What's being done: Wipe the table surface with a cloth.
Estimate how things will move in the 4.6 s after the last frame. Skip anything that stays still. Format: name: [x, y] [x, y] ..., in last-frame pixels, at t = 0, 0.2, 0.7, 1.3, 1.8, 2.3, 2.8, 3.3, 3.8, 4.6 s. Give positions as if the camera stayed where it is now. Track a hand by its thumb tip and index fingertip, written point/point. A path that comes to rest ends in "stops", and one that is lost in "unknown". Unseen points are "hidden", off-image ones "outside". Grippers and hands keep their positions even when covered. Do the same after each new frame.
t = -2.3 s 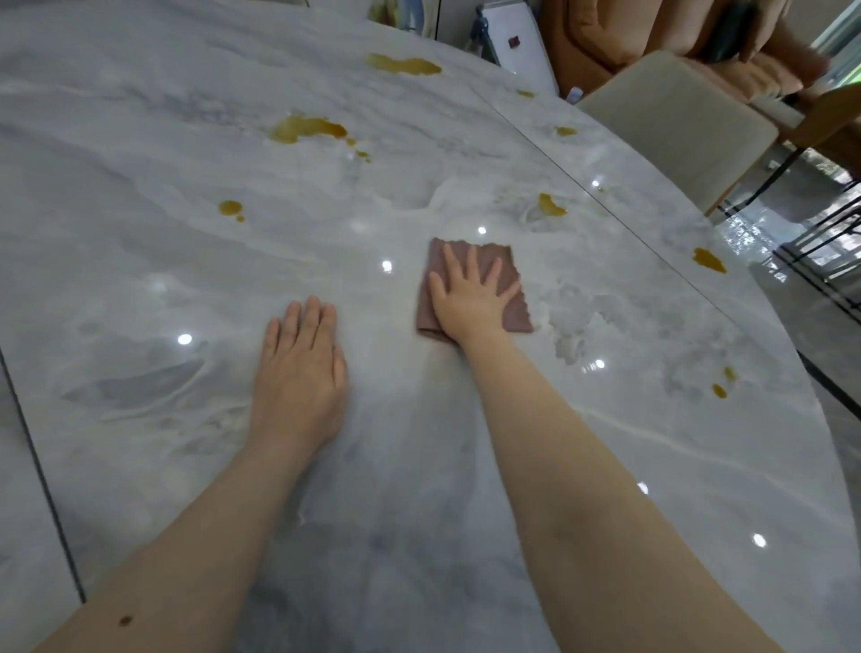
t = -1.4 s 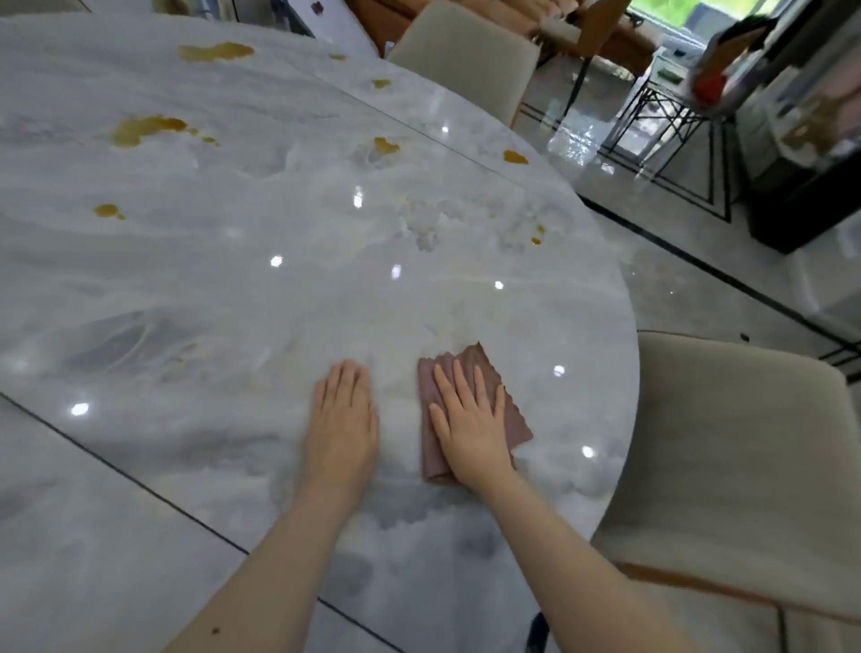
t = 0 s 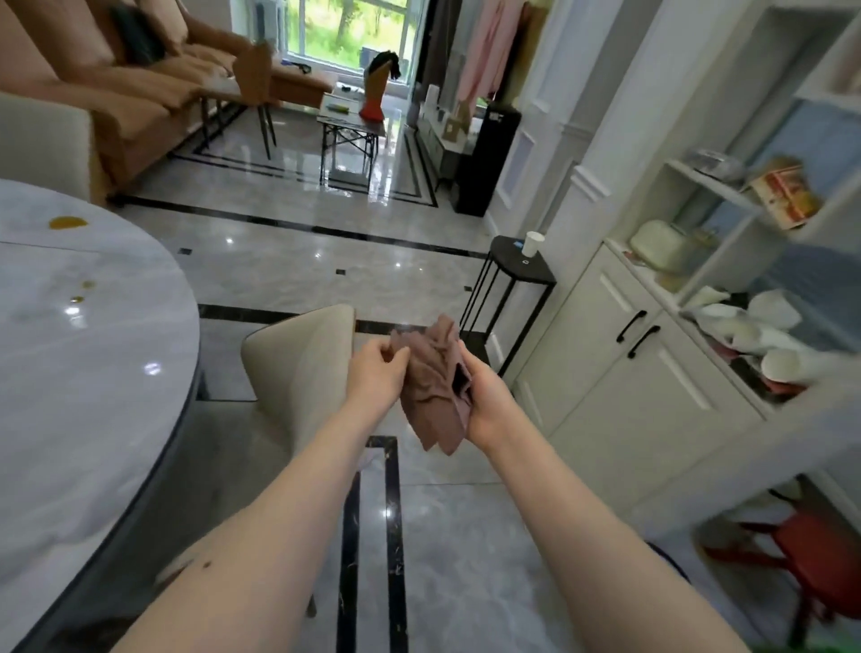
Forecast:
mauve-brown cleaning cloth: [433, 384] [485, 358] [476, 272] [334, 213] [201, 221] [131, 272] [92, 297] [120, 263] [99, 257] [96, 216]
left hand: [406, 345]/[407, 354] [457, 319]/[454, 324] [447, 243]/[442, 249] [297, 196]/[291, 203] [154, 223]/[153, 233] [95, 280]/[79, 295] [81, 265]/[47, 292] [83, 261]/[48, 276] [88, 291]/[58, 310] [54, 254]/[26, 270]
right hand: [454, 339]/[417, 348] [504, 318]/[470, 328] [493, 247]/[470, 256] [338, 181]/[323, 198] [206, 198]/[190, 206] [130, 246]/[111, 254] [120, 259]/[96, 261] [98, 241]/[74, 252] [100, 264]/[65, 267] [97, 222]/[64, 222]

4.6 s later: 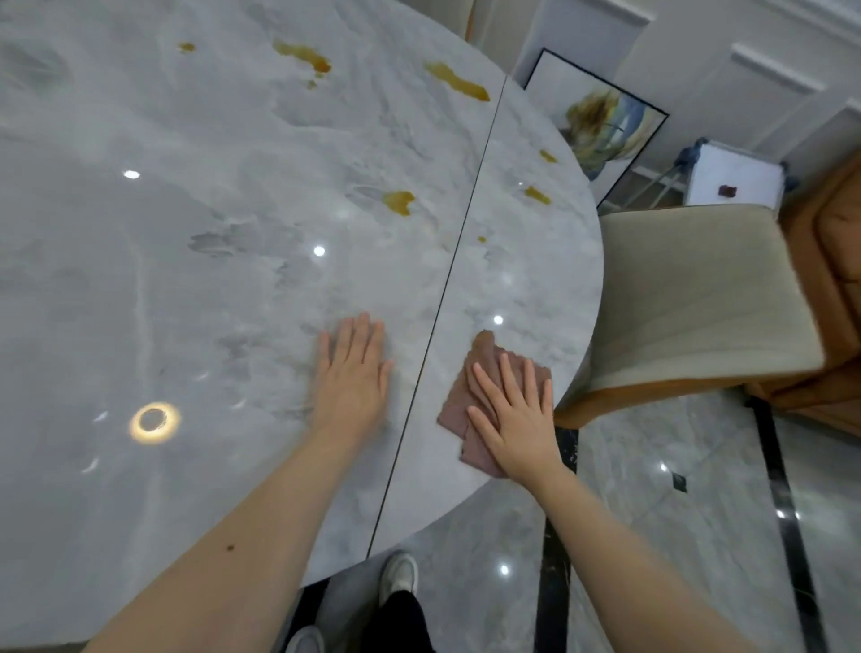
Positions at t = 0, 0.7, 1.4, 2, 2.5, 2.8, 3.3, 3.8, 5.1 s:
mauve-brown cleaning cloth: [496, 403] [518, 341] [484, 297] [510, 332] [415, 286] [475, 234] [406, 249] [374, 218] [396, 260]
left hand: [383, 361]/[369, 336] [381, 337]/[362, 308] [376, 335]/[360, 308] [376, 334]/[359, 311] [349, 240]/[331, 231] [336, 235]/[316, 226] [330, 234]/[314, 223] [325, 233]/[307, 221] [321, 227]/[305, 221]
right hand: [475, 406]/[479, 363] [496, 342]/[499, 308] [462, 291]/[473, 261] [509, 303]/[521, 272] [384, 297]/[382, 268] [444, 237]/[454, 210] [396, 275]/[374, 250] [357, 235]/[339, 218] [414, 264]/[395, 261]

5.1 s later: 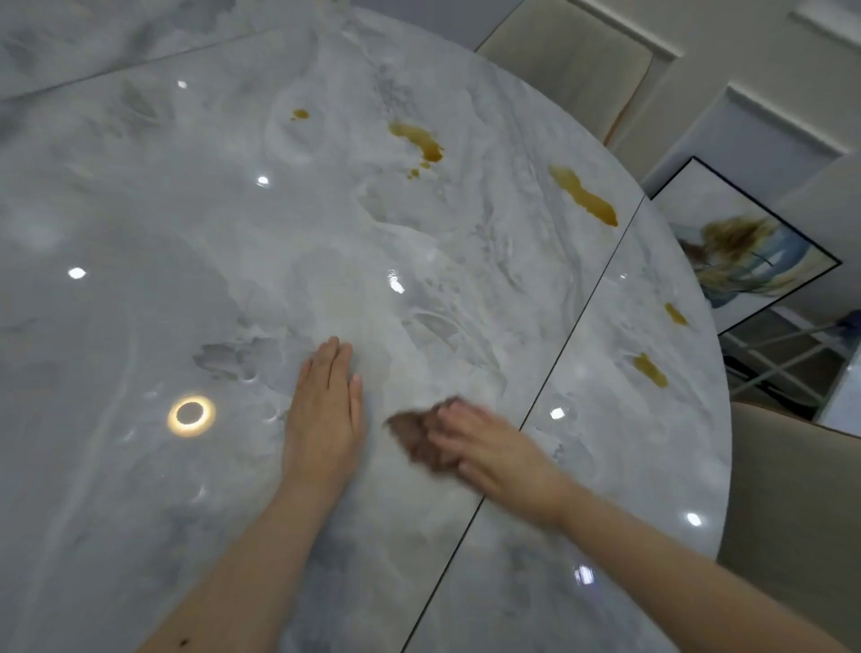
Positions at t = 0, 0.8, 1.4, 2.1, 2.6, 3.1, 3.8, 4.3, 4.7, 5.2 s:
mauve-brown cleaning cloth: [433, 435] [438, 446] outside outside outside outside outside [854, 295] [731, 291] [620, 330]
left hand: [351, 375]/[341, 351] [319, 541]/[319, 487] outside/[298, 589] outside/[299, 603] outside outside outside [821, 335]/[789, 323] [722, 362]/[690, 396] [709, 368]/[670, 437]
right hand: [453, 454]/[434, 429] [432, 476]/[433, 438] outside outside outside outside outside outside/[831, 276] [740, 282]/[711, 268] [634, 342]/[604, 327]

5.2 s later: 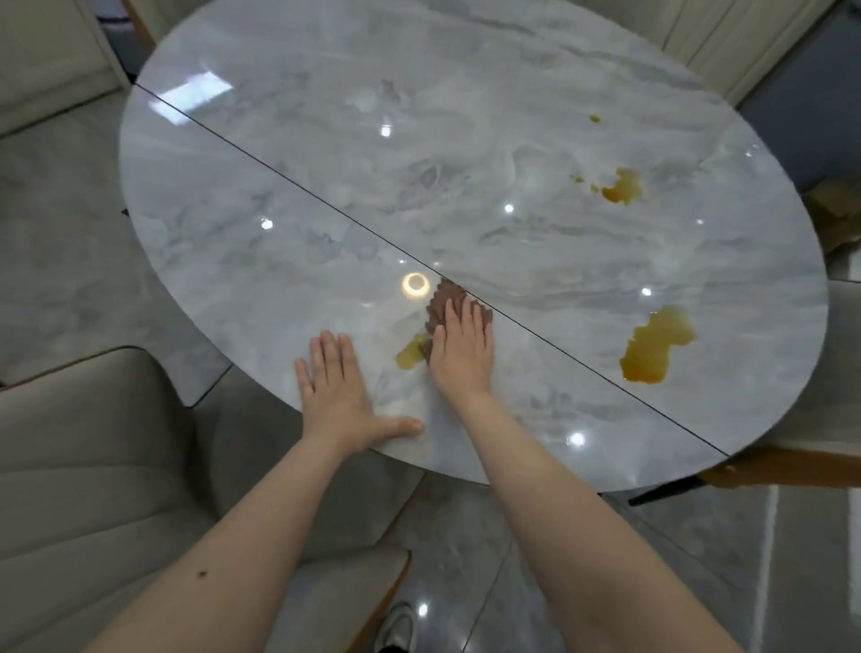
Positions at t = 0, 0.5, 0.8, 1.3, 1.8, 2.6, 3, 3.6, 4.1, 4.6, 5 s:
mauve-brown cleaning cloth: [455, 316] [462, 367] [399, 374] [434, 380] [445, 370] [502, 420] [651, 401] [615, 343] [615, 278] [637, 280] [605, 347]
left hand: [425, 421]/[337, 332] [419, 438]/[335, 332] [419, 438]/[336, 333] [414, 450]/[338, 333] [412, 455]/[344, 335] [429, 433]/[387, 336] [567, 398]/[539, 320] [568, 326]/[547, 295] [564, 323]/[546, 293] [564, 318]/[548, 292] [564, 314]/[539, 285]
right hand: [442, 326]/[453, 297] [473, 372]/[449, 358] [411, 389]/[385, 371] [440, 396]/[425, 371] [437, 391]/[431, 354] [504, 429]/[495, 394] [642, 404]/[648, 376] [606, 353]/[602, 324] [610, 283]/[603, 265] [632, 281]/[630, 261] [613, 355]/[595, 335]

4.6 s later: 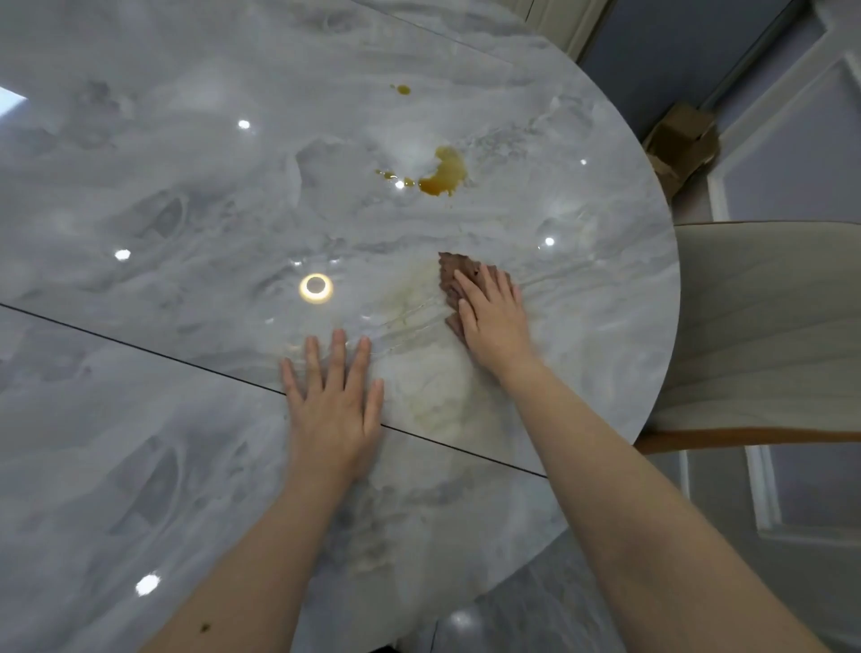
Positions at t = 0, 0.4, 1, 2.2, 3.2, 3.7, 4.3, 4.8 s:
mauve-brown cleaning cloth: [472, 294] [439, 400] [490, 425] [492, 484] [469, 400] [533, 325] [457, 404] [419, 414]
left hand: [376, 381]/[360, 342] [372, 378]/[344, 338] [378, 386]/[352, 341] [504, 428]/[508, 443] [364, 303]/[401, 303] [346, 162]/[356, 165] [341, 266]/[357, 274] [297, 405]/[294, 415]
right hand: [465, 298]/[462, 270] [448, 409]/[426, 385] [517, 388]/[501, 375] [524, 421]/[510, 443] [633, 370]/[616, 369] [780, 298]/[747, 296] [621, 311]/[606, 326] [504, 449]/[518, 480]

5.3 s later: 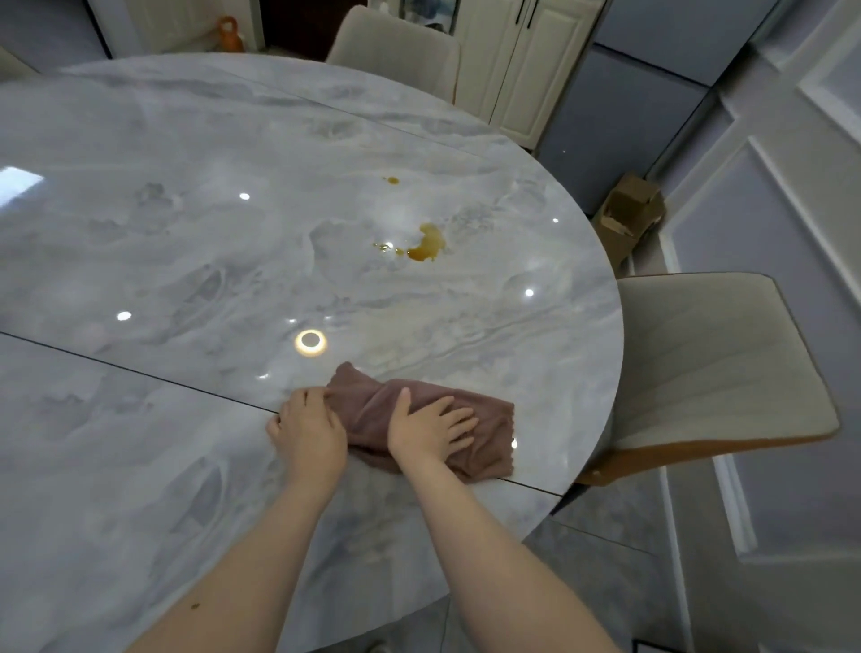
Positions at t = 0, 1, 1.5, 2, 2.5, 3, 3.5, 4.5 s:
mauve-brown cleaning cloth: [417, 425] [398, 416] [416, 336] [455, 365] [415, 371] [480, 328] [428, 249] [456, 277]
left hand: [324, 410]/[328, 404] [306, 409]/[298, 390] [301, 343]/[292, 329] [301, 343]/[292, 327] [306, 341]/[295, 326] [373, 289]/[352, 282] [354, 266]/[324, 251] [346, 262]/[324, 251]
right hand: [409, 392]/[456, 399] [364, 397]/[388, 361] [378, 312]/[418, 290] [421, 349]/[441, 316] [389, 363]/[390, 327] [448, 307]/[475, 282] [393, 243]/[407, 214] [433, 266]/[424, 250]

